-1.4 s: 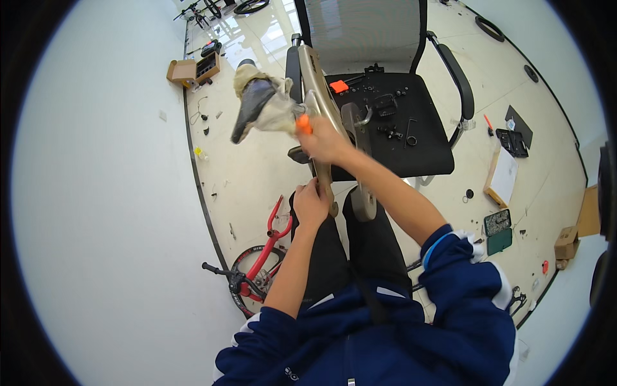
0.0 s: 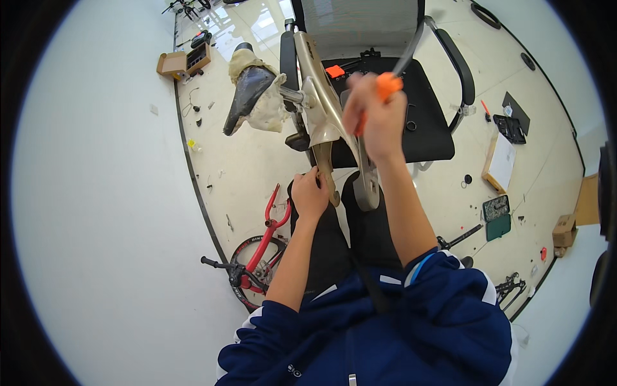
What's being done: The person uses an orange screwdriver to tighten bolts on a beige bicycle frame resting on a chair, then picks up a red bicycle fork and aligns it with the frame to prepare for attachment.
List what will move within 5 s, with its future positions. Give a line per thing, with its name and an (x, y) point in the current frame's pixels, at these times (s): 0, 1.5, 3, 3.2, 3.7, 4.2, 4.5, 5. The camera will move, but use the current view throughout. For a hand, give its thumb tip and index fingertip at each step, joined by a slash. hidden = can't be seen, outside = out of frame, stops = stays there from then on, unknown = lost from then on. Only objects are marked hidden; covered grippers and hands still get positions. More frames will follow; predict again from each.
orange-handled screwdriver: (389, 82) (396, 185) (432, 132) stops
beige bicycle frame with saddle and pedals: (323, 108) (320, 103) (327, 109) (330, 112) (336, 101) (343, 58) (380, 17) (381, 43)
left hand: (321, 176)/(316, 168) (300, 185)/(294, 178) (330, 164)/(326, 166) (337, 170)/(338, 167) (344, 168)/(342, 164) (358, 149)/(351, 128) (411, 86)/(411, 80) (426, 129)/(427, 135)
right hand: (349, 84)/(349, 112) (385, 186)/(384, 191) (375, 149)/(405, 133) (350, 176)/(389, 158) (359, 174)/(378, 153) (373, 162)/(398, 128) (428, 116)/(465, 75) (433, 81)/(437, 35)

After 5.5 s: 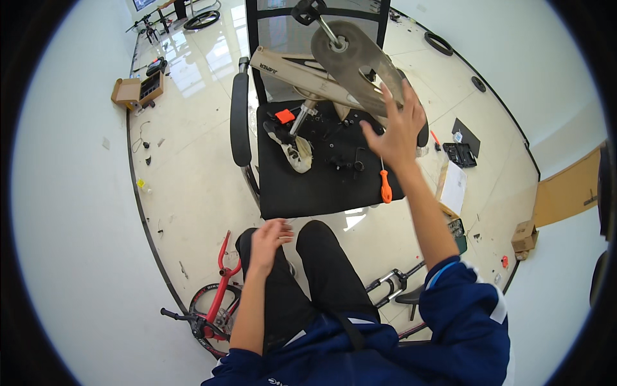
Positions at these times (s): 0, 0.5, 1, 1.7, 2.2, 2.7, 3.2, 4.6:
red bicycle frame with fork and black handlebar: (218, 297) (214, 295) (218, 297) (217, 297) (188, 298) (157, 296) (143, 291) (348, 211)
left hand: (278, 222)/(286, 222) (197, 307)/(199, 306) (210, 315)/(196, 322) (204, 327)/(199, 320) (162, 321)/(159, 317) (121, 319)/(114, 318) (63, 335)/(54, 320) (321, 148)/(317, 125)
right hand: (369, 127)/(384, 89) (380, 253)/(379, 255) (373, 245)/(370, 248) (382, 251)/(379, 255) (376, 252)/(372, 255) (359, 234)/(355, 235) (229, 282)/(228, 235) (385, 259)/(394, 258)

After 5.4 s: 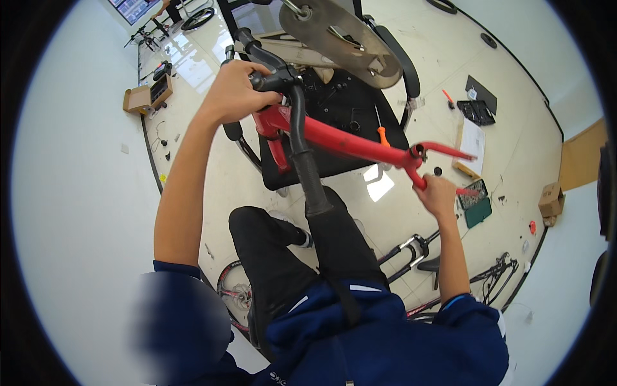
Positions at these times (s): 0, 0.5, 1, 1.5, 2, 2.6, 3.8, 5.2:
red bicycle frame with fork and black handlebar: (342, 142) (329, 120) (322, 119) (309, 139) (310, 173) (312, 148) (331, 124) (312, 120)
left hand: (275, 98)/(267, 81) (231, 115)/(226, 103) (230, 115)/(222, 105) (214, 130)/(206, 123) (224, 126)/(217, 117) (219, 124)/(211, 115) (260, 104)/(259, 92) (225, 106)/(220, 97)
right hand: (415, 186)/(425, 185) (415, 133)/(421, 125) (352, 149)/(360, 141) (352, 138)/(358, 136) (351, 154)/(350, 154) (353, 163)/(354, 167) (355, 141)/(359, 142) (332, 128)/(334, 125)

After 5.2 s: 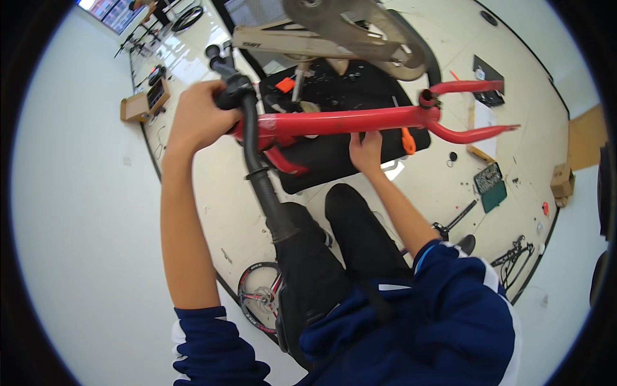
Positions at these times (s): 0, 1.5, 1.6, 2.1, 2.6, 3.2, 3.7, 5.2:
red bicycle frame with fork and black handlebar: (337, 122) (346, 120) (338, 115) (338, 108) (340, 107) (339, 113) (349, 112) (377, 151)
black hex key: hidden hidden hidden hidden (377, 170) (403, 109) (440, 80) (459, 135)
left hand: (236, 113)/(227, 102) (234, 119)/(229, 105) (233, 112)/(226, 100) (238, 100)/(233, 89) (241, 103)/(236, 91) (240, 109)/(238, 95) (244, 107)/(242, 95) (247, 170)/(238, 157)
right hand: (352, 124)/(354, 121) (404, 105)/(395, 101) (401, 101)/(391, 96) (403, 114)/(398, 114) (382, 134)/(374, 139) (393, 95)/(389, 100) (428, 71)/(424, 81) (429, 142)/(447, 125)

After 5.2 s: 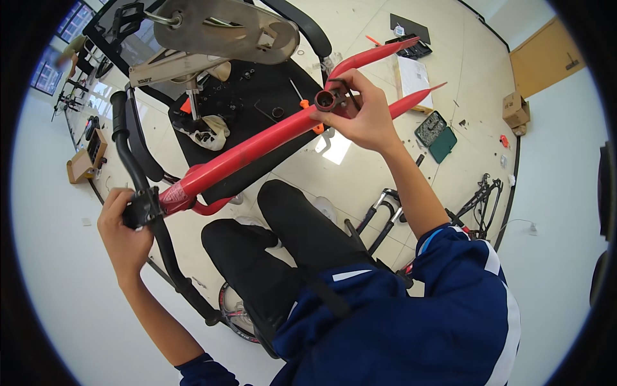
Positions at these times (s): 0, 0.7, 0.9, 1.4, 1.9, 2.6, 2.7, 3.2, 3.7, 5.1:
red bicycle frame with fork and black handlebar: (253, 149) (244, 165) (241, 168) (234, 166) (275, 229) (243, 140) (238, 130) (265, 130) (257, 153) (219, 129)
black hex key: (350, 96) (346, 108) (345, 108) (360, 75) (173, 183) (167, 161) (166, 160) (190, 130) (406, 168) (389, 150)
left hand: (148, 208)/(137, 201) (155, 252)/(142, 242) (152, 245)/(140, 236) (145, 211)/(131, 205) (153, 210)/(140, 205) (153, 196)/(143, 185) (154, 186)/(144, 173) (167, 159)/(160, 141) (156, 164)/(147, 149) (142, 172)/(133, 157)
right hand: (316, 116)/(332, 90) (310, 138)/(334, 114) (309, 140)/(335, 116) (362, 79)/(346, 79) (176, 187)/(173, 193) (171, 158)/(176, 174) (169, 158)/(176, 174) (193, 129)/(199, 145) (389, 172)/(395, 165) (389, 109)/(380, 116)

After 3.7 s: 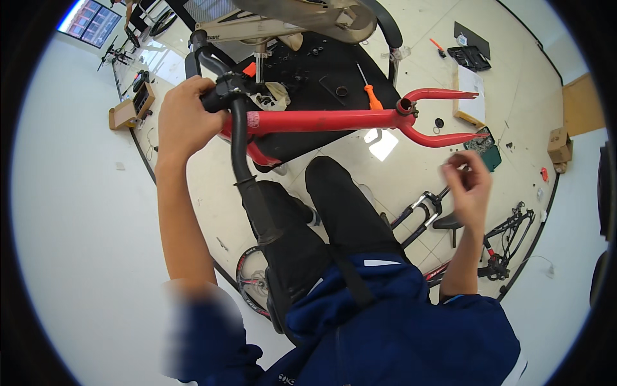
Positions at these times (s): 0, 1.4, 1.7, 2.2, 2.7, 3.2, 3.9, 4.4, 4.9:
red bicycle frame with fork and black handlebar: (323, 121) (289, 91) (290, 92) (292, 85) (289, 87) (292, 86) (290, 87) (292, 89) (298, 83)
black hex key: (458, 167) (442, 149) (428, 134) (412, 76) (342, 75) (218, 98) (218, 95) (217, 102) hidden
left hand: (219, 110)/(212, 94) (200, 116)/(194, 101) (200, 118)/(189, 106) (205, 126)/(195, 112) (200, 118)/(193, 104) (202, 117)/(195, 100) (202, 117)/(198, 98) (203, 115)/(200, 95) (204, 112)/(198, 89)
right hand: (443, 166)/(448, 161) (449, 110)/(439, 116) (435, 86)/(422, 88) (402, 37)/(399, 45) (380, 96)/(371, 106) (216, 96)/(221, 99) (221, 95)/(223, 102) (217, 94)/(220, 109) (214, 95)/(223, 110)

